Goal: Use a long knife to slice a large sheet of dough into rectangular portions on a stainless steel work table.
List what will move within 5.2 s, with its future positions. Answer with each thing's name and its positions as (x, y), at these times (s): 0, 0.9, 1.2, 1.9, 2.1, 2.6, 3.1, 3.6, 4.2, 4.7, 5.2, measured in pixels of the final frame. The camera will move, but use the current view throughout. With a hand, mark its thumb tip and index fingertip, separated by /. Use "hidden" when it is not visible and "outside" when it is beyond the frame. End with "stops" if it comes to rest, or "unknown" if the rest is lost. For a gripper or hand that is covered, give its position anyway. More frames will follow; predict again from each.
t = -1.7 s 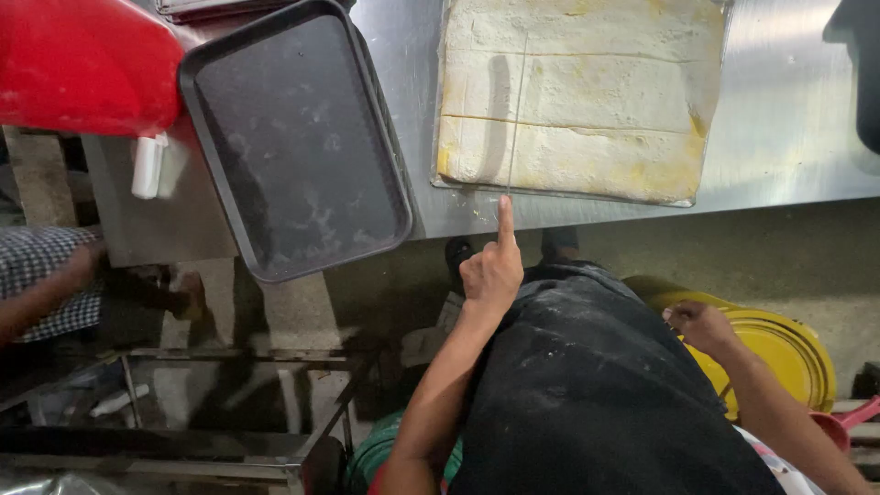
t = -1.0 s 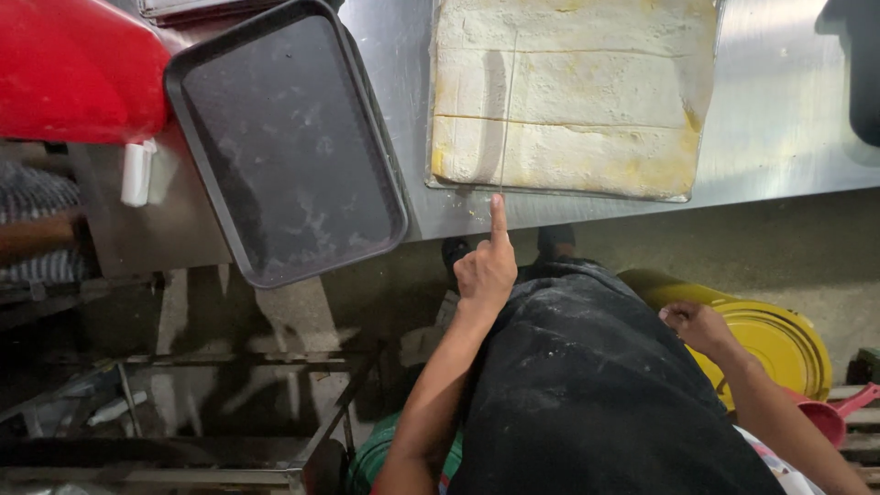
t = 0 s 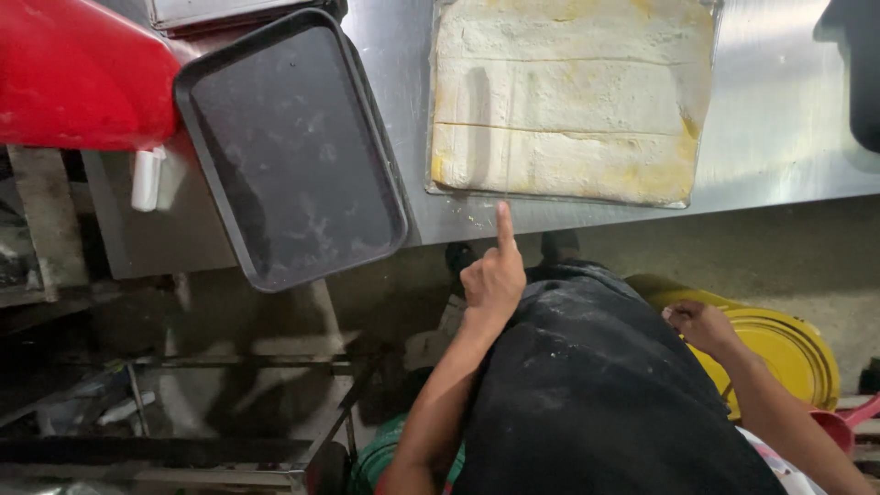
long knife with wooden handle: (509, 148) (522, 149) (521, 149) (522, 148) (522, 148) (534, 145) (541, 142) (542, 142) (548, 132) (563, 137) (562, 138)
left hand: (510, 251)/(495, 208) (519, 242)/(508, 200) (519, 243)/(506, 200) (518, 244)/(506, 202) (518, 244)/(508, 202) (534, 246)/(521, 204) (539, 239)/(527, 196) (538, 238)/(527, 193) (547, 238)/(537, 199) (553, 237)/(548, 193) (556, 237)/(548, 193)
right hand: (665, 312)/(666, 312) (671, 312)/(670, 309) (670, 312)/(668, 313) (667, 314)/(669, 313) (668, 313)/(668, 313) (673, 308)/(673, 307) (683, 308)/(682, 308) (681, 305)/(681, 303) (685, 300)/(687, 305) (694, 295)/(692, 297) (691, 297)/(689, 297)

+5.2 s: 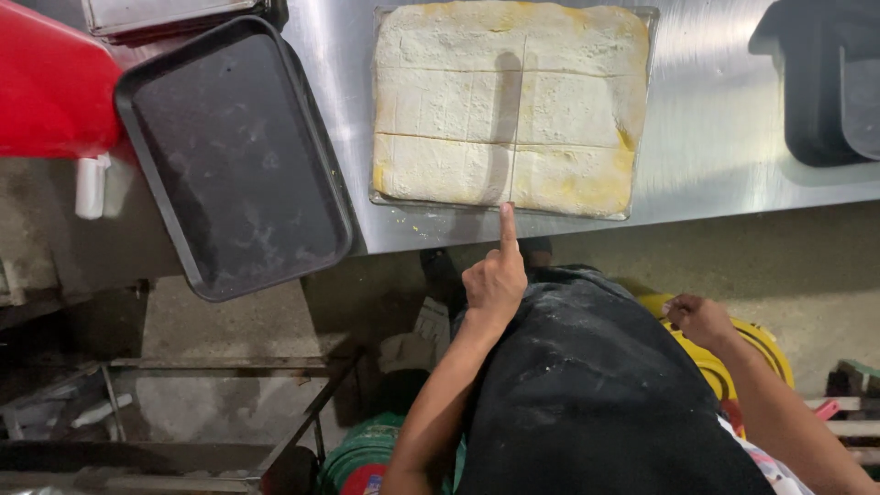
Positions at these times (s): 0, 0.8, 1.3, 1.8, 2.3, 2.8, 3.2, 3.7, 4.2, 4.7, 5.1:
long knife with wooden handle: (514, 153) (533, 147) (533, 152) (531, 152) (530, 156) (550, 153) (551, 154) (551, 155) (569, 158) (570, 159) (586, 152)
left hand: (513, 250)/(500, 207) (528, 248)/(516, 204) (526, 251)/(515, 207) (528, 251)/(516, 208) (530, 256)/(515, 213) (545, 256)/(535, 210) (548, 257)/(537, 212) (541, 257)/(535, 213) (560, 261)/(553, 215) (563, 261)/(555, 215) (576, 262)/(569, 215)
right hand: (665, 309)/(664, 308) (665, 318)/(666, 318) (668, 319)/(669, 316) (669, 319)/(671, 317) (675, 320)/(674, 319) (675, 318)/(675, 318) (674, 314)/(675, 316) (676, 315)/(677, 314) (674, 316)/(675, 320) (676, 318)/(677, 321) (682, 318)/(679, 319)

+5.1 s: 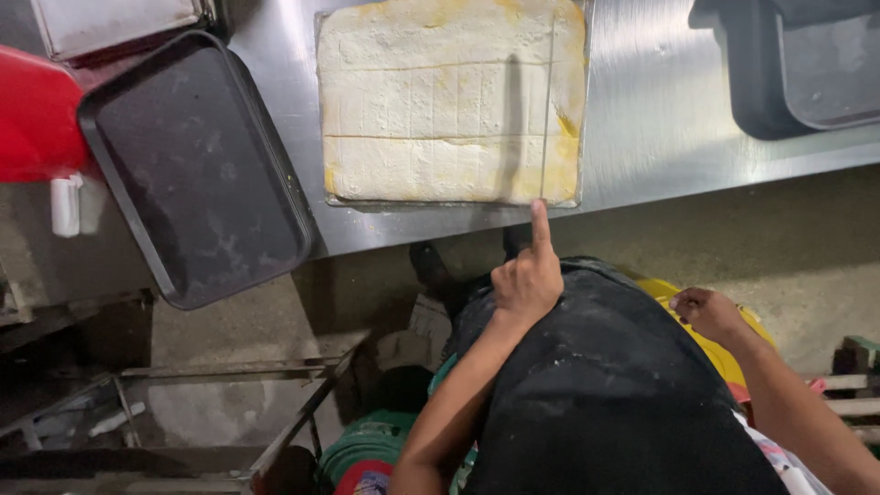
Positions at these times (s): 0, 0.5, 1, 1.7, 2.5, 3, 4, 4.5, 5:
long knife with wooden handle: (545, 143) (547, 144) (534, 150) (375, 210) (317, 268) (285, 284) (261, 295) (259, 297) (281, 267)
left hand: (544, 253)/(531, 208) (550, 252)/(534, 204) (544, 258)/(524, 217) (421, 304)/(410, 300) (360, 337)/(348, 334) (332, 344)/(322, 343) (309, 354)/(300, 353) (307, 353)/(296, 354) (329, 331)/(322, 330)
right hand: (674, 303)/(671, 305) (671, 305)/(674, 308) (670, 301)/(674, 299) (572, 238)/(583, 188) (511, 222)/(525, 166) (464, 219)/(472, 170) (402, 230)/(393, 176) (374, 229)/(365, 176) (323, 285)/(296, 236)

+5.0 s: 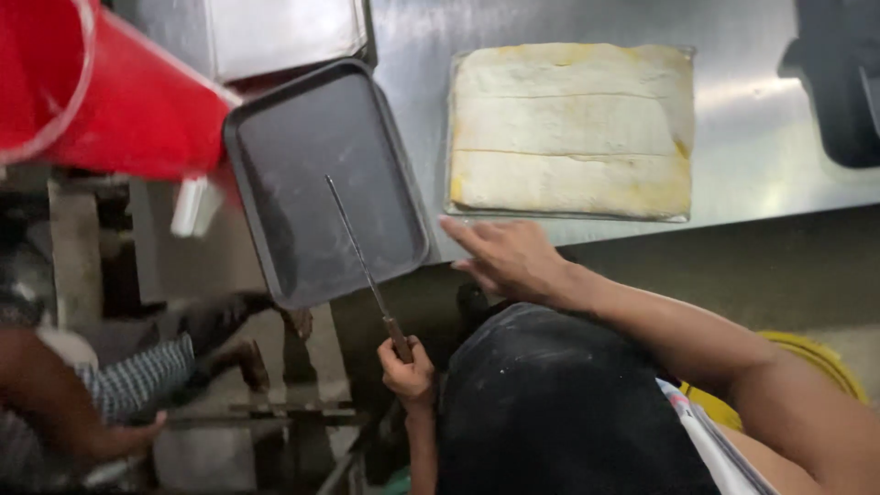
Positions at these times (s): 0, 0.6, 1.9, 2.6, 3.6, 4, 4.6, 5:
long knife with wooden handle: (367, 272) (444, 238) (587, 261) (597, 257) (539, 230) (419, 189) (428, 88) (430, 87)
left hand: (412, 338)/(401, 338) (468, 311)/(451, 308) (564, 327)/(548, 321) (561, 331)/(553, 326) (544, 315)/(525, 304) (471, 255)/(460, 248) (450, 156)/(442, 156) (449, 156)/(443, 158)
right hand: (459, 271)/(445, 220) (658, 226)/(673, 191) (727, 185)/(758, 163) (727, 178)/(757, 160) (721, 181)/(750, 160) (687, 227)/(700, 211) (686, 229)/(697, 208) (684, 221)/(693, 206)

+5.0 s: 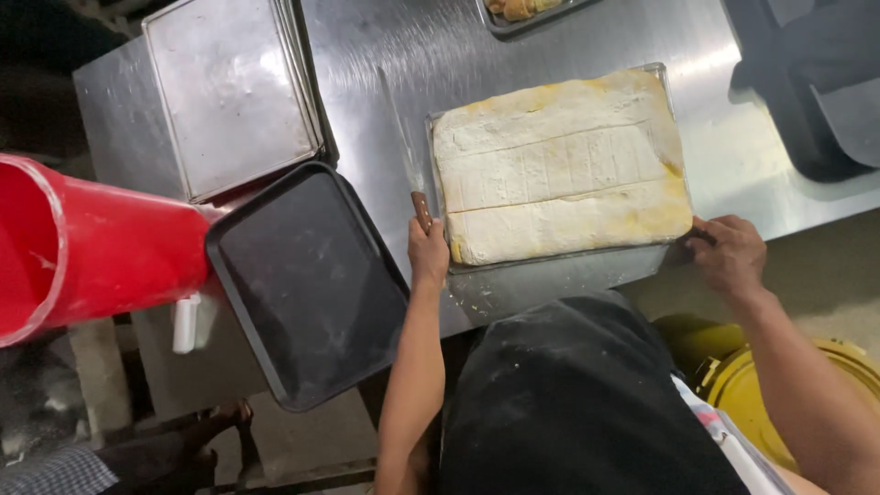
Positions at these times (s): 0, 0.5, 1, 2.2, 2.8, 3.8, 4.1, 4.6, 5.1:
long knife with wooden handle: (406, 155) (382, 178) (393, 240) (390, 236) (393, 234) (396, 232) (397, 231) (399, 232) (407, 231)
left hand: (437, 218)/(432, 220) (432, 255)/(423, 247) (431, 315)/(415, 311) (435, 311)/(419, 309) (437, 308)/(420, 306) (440, 308)/(421, 305) (440, 308)/(421, 304) (441, 308)/(423, 304) (445, 301)/(428, 299)
right hand: (692, 241)/(699, 225) (694, 234)/(694, 220) (694, 231)/(694, 215) (689, 225)/(668, 211) (686, 224)/(665, 206) (688, 222)/(673, 198) (689, 222)/(672, 197) (694, 207)/(681, 183) (696, 185)/(680, 164)

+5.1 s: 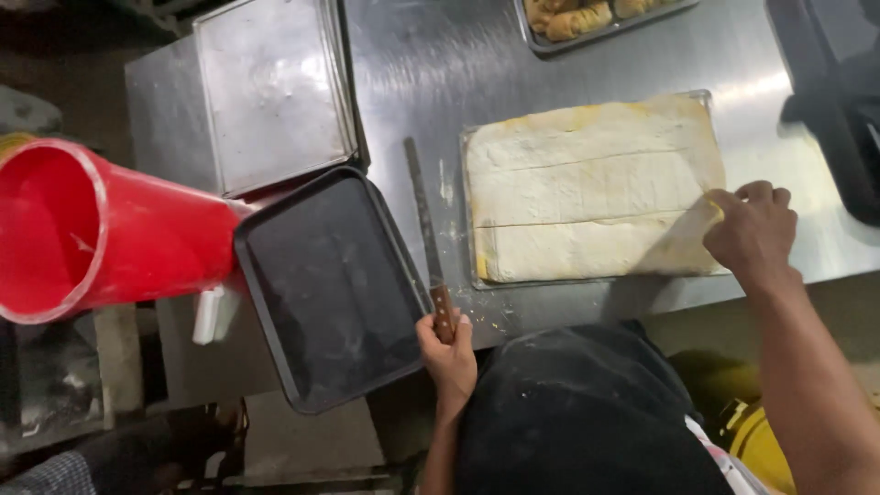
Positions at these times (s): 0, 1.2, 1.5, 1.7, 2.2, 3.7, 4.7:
long knife with wooden handle: (429, 243) (428, 241) (421, 239) (405, 247) (363, 260) (369, 248) (378, 240)
left hand: (461, 317)/(443, 313) (463, 314)/(448, 313) (459, 312)/(443, 309) (442, 314)/(446, 322) (439, 321)/(435, 311) (447, 316)/(439, 307) (453, 312)/(445, 303)
right hand: (727, 221)/(711, 199) (730, 218)/(723, 186) (729, 212)/(722, 184) (730, 223)/(725, 196) (733, 225)/(716, 199) (724, 228)/(709, 204) (728, 243)/(712, 219)

